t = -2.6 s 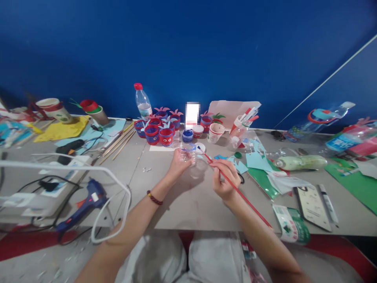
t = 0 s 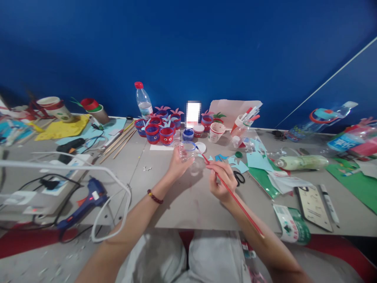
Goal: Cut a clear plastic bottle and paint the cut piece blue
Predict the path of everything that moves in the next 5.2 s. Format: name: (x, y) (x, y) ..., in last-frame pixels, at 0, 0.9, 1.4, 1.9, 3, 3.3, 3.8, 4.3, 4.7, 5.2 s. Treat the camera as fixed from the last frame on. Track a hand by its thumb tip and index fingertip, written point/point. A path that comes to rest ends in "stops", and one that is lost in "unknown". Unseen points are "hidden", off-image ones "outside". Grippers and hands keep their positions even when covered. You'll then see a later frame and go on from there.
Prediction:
long red paintbrush: (229, 190) (222, 201) (229, 196) (229, 193) (221, 205) (223, 204) (225, 198) (229, 197) (233, 191) (222, 200)
right hand: (213, 170)/(207, 168) (205, 181)/(196, 176) (212, 174)/(204, 171) (213, 171)/(206, 169) (206, 181)/(197, 175) (206, 181)/(197, 175) (207, 178)/(199, 174) (211, 176)/(204, 172) (217, 170)/(209, 167) (208, 177)/(201, 173)

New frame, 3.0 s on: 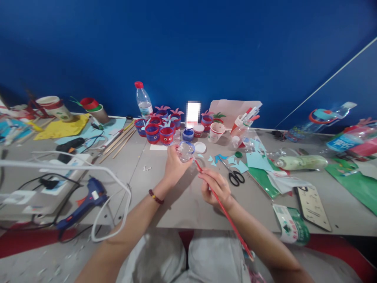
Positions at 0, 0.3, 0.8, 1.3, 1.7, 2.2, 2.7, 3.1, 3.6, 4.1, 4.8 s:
long red paintbrush: (221, 204) (223, 204) (224, 197) (229, 197) (233, 191) (222, 200) (218, 204) (223, 196) (231, 191) (236, 191) (227, 197)
right hand: (206, 181)/(197, 174) (206, 181)/(197, 175) (207, 178)/(199, 173) (211, 175)/(204, 172) (217, 170)/(209, 167) (208, 177)/(200, 173) (203, 182)/(194, 178) (207, 177)/(199, 174) (215, 173)/(206, 171) (218, 172)/(210, 170) (212, 174)/(204, 171)

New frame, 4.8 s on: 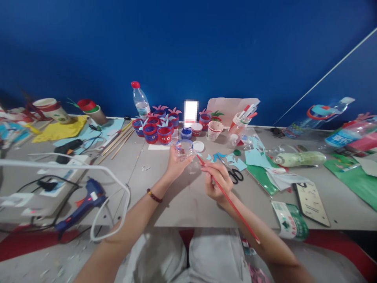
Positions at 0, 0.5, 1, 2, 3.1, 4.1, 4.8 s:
long red paintbrush: (225, 195) (217, 201) (223, 191) (233, 188) (219, 199) (226, 193) (225, 192)
right hand: (210, 173)/(202, 170) (201, 181)/(192, 178) (207, 174)/(199, 171) (216, 170)/(207, 170) (204, 177)/(196, 173) (209, 173)/(202, 170) (210, 170)/(203, 167)

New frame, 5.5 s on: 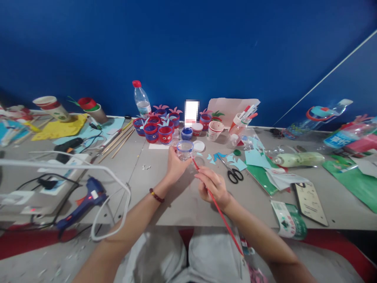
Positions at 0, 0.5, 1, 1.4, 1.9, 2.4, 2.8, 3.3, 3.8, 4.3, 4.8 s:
long red paintbrush: (216, 204) (216, 202) (221, 196) (230, 187) (227, 189) (220, 199) (218, 197) (222, 194) (228, 189) (233, 183) (229, 186)
left hand: (193, 157)/(179, 150) (194, 157)/(179, 149) (193, 156)/(178, 150) (192, 153)/(179, 145) (195, 157)/(188, 148) (194, 159)/(181, 151) (192, 157)/(180, 152) (195, 159)/(185, 151) (192, 157)/(184, 150) (195, 156)/(184, 147) (194, 157)/(183, 150)
right hand: (202, 180)/(194, 176) (201, 182)/(192, 178) (206, 177)/(197, 172) (214, 167)/(207, 163) (211, 170)/(204, 166) (206, 176)/(197, 172) (204, 177)/(196, 174) (205, 176)/(196, 173) (210, 173)/(202, 170) (217, 166)/(209, 165) (213, 169)/(205, 166)

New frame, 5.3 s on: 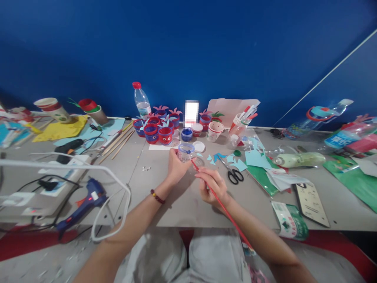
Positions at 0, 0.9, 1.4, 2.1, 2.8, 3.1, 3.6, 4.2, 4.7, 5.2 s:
long red paintbrush: (219, 200) (224, 196) (229, 192) (226, 193) (219, 202) (220, 198) (225, 198) (230, 184) (223, 192) (221, 200)
right hand: (203, 179)/(196, 176) (207, 176)/(199, 172) (212, 172)/(205, 169) (210, 172)/(202, 169) (203, 181)/(193, 179) (204, 178)/(196, 175) (208, 176)/(200, 173) (214, 168)/(207, 166) (209, 172)/(202, 169) (205, 177)/(197, 174)

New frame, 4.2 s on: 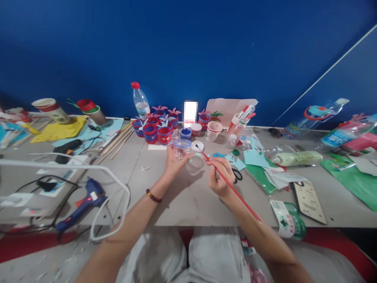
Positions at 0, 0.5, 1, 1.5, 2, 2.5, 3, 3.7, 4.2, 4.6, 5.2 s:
clear plastic bottle piece: (183, 149) (185, 151) (186, 151) (189, 153) (185, 151) (182, 149) (186, 151) stops
long red paintbrush: (228, 182) (222, 190) (220, 199) (219, 197) (222, 194) (225, 188) (223, 189) (218, 197) (220, 194) (226, 193) (227, 184)
left hand: (191, 154)/(178, 147) (192, 158)/(178, 149) (192, 158)/(179, 150) (195, 162)/(182, 151) (192, 157)/(178, 148) (191, 154)/(175, 144) (193, 157)/(179, 146) (195, 160)/(180, 149) (194, 158)/(179, 149) stops
right hand: (213, 167)/(206, 165) (208, 171)/(200, 168) (204, 176)/(195, 173) (203, 176)/(195, 173) (207, 175)/(199, 171) (211, 168)/(204, 165) (208, 170)/(201, 167) (202, 177)/(194, 174) (204, 174)/(196, 171) (208, 173)/(200, 171) (211, 167)/(205, 165)

